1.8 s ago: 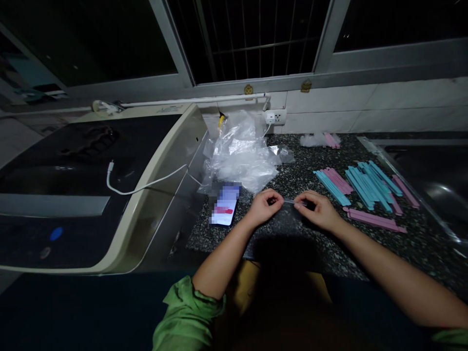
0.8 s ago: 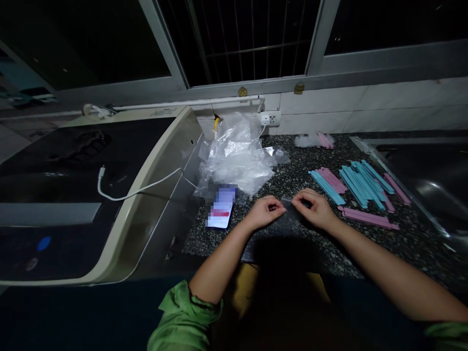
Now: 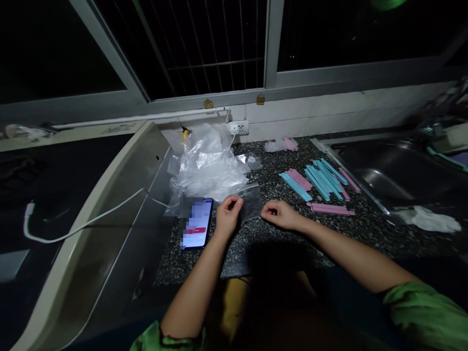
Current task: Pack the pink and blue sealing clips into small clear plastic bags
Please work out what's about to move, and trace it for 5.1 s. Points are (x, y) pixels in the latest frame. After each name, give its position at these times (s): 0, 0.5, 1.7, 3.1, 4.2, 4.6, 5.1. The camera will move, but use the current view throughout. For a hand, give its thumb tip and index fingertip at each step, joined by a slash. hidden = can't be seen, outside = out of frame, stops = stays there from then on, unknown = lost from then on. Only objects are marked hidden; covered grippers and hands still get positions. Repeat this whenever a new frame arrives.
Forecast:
small clear plastic bag: (249, 203) (245, 204) (244, 204) (248, 208) (249, 214) (250, 217) (252, 217)
pink sealing clip: (329, 210) hidden (315, 216) (251, 196) (247, 201) stops
left hand: (243, 200)/(242, 204) (239, 199)/(236, 203) (239, 201)/(237, 205) (245, 203)/(245, 196) (248, 199)/(251, 204) (229, 191)/(251, 200) (237, 194)/(252, 200)
right hand: (262, 215)/(263, 218) (316, 198)/(315, 199) (318, 224)/(319, 218) (264, 199)/(263, 197) (255, 204)/(254, 200) stops

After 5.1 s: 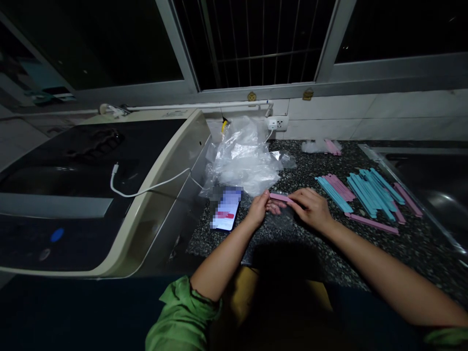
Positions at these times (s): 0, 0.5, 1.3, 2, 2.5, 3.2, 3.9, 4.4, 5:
small clear plastic bag: (282, 214) (282, 214) (284, 214) (282, 213) (277, 210) (268, 206) stops
pink sealing clip: (281, 197) (281, 197) (282, 196) (281, 194) (277, 193) (269, 190) (271, 187) (273, 188) (285, 189)
left hand: (271, 188)/(283, 198) (267, 186)/(276, 197) (267, 187)/(272, 196) (267, 186)/(275, 195) (262, 186)/(274, 201) (255, 184)/(266, 193) stops
right hand: (289, 201)/(286, 200) (291, 201)/(284, 196) (291, 200)/(285, 195) (290, 198)/(285, 195) (285, 196)/(281, 194) (276, 192)/(272, 191) (279, 188)/(276, 186) (286, 186)/(284, 184) (297, 188)/(294, 185)

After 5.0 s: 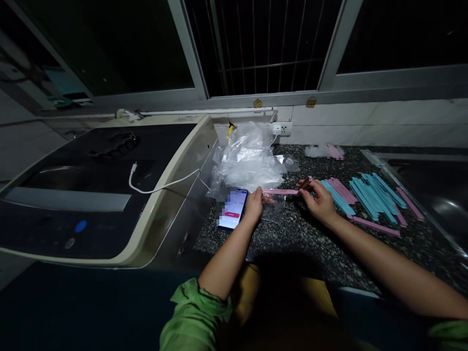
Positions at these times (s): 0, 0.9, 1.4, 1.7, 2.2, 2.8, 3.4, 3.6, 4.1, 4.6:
small clear plastic bag: (273, 207) (273, 205) (272, 206) (272, 206) (276, 207) (277, 207) (281, 202) (284, 205) (281, 204) (280, 206)
pink sealing clip: (289, 190) (298, 190) (301, 191) (301, 192) (303, 196) (302, 199) (315, 190) (309, 193) (303, 198) (302, 199)
left hand: (262, 183)/(272, 195) (259, 183)/(268, 195) (258, 182)/(267, 194) (258, 181)/(266, 194) (264, 183)/(272, 196) (264, 184)/(272, 197) (278, 196)/(275, 195) stops
right hand: (300, 189)/(298, 187) (309, 189)/(306, 186) (310, 192)/(308, 190) (310, 193)/(310, 191) (296, 200)/(297, 193) (296, 200)/(295, 199) (308, 190)/(308, 190) (304, 193)/(303, 193) (298, 199)/(297, 197) (296, 200)/(295, 198)

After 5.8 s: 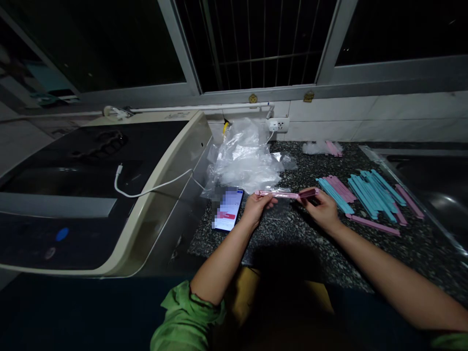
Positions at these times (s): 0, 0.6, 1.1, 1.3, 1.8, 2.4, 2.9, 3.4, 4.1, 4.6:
small clear plastic bag: (276, 204) (276, 203) (275, 203) (275, 204) (274, 210) (275, 210) (276, 210) (279, 210) (281, 211) (285, 214)
pink sealing clip: (292, 195) (283, 195) (283, 193) (282, 194) (280, 196) (279, 198) (279, 198) (280, 198) (282, 198) (284, 201)
right hand: (298, 197)/(299, 196) (297, 198)/(296, 196) (294, 199)/(294, 195) (293, 200)/(292, 197) (291, 202)/(288, 200) (290, 203)/(288, 201) (291, 203)/(288, 202) (292, 203)/(288, 201) (293, 199)/(293, 201) (294, 201)/(294, 203)

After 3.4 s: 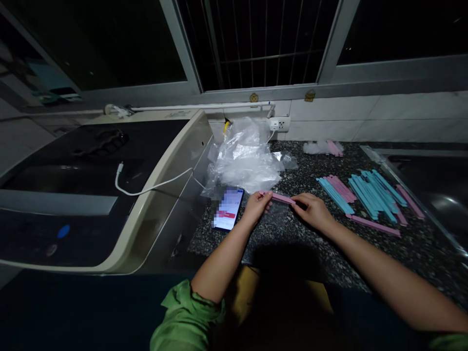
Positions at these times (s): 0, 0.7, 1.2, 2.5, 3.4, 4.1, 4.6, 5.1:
small clear plastic bag: (279, 210) (281, 211) (285, 214) (283, 214) (287, 200) (284, 206) (281, 205) (278, 204)
pink sealing clip: (280, 198) (282, 197) (284, 200) (283, 200) (288, 190) (284, 195) (282, 194) (278, 192)
left hand: (274, 191)/(271, 197) (273, 195)/(272, 198) (275, 201)/(273, 200) (275, 200)/(272, 201) (278, 202)/(277, 204) (281, 201)/(278, 200) (277, 195)/(273, 197) (273, 192)/(270, 195)
right hand: (292, 203)/(288, 200) (294, 199)/(293, 200) (294, 201)/(294, 202) (293, 200)/(292, 199) (298, 194)/(298, 193) (296, 197)/(295, 197) (287, 209)/(288, 210) (290, 203)/(291, 204)

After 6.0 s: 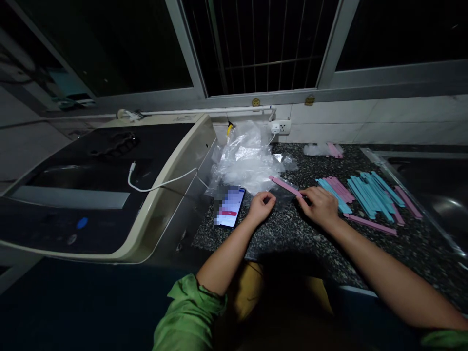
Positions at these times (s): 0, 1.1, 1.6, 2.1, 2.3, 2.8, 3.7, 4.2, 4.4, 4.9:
small clear plastic bag: (283, 196) (316, 156) (328, 148) (325, 150) stops
pink sealing clip: (285, 186) (327, 155) (338, 146) (331, 147) stops
left hand: (274, 198)/(274, 201) (314, 165)/(313, 162) (327, 152)/(326, 144) (322, 158)/(319, 149) (322, 158)/(318, 149) (322, 163)/(320, 153) (278, 182)/(271, 172) (265, 189)/(260, 181) stops
right hand: (298, 195)/(298, 194) (330, 164)/(334, 165) (338, 151)/(343, 154) (331, 154)/(340, 156) (330, 154)/(339, 156) (333, 153)/(339, 155) (278, 166)/(278, 166) (259, 168)/(260, 168) stops

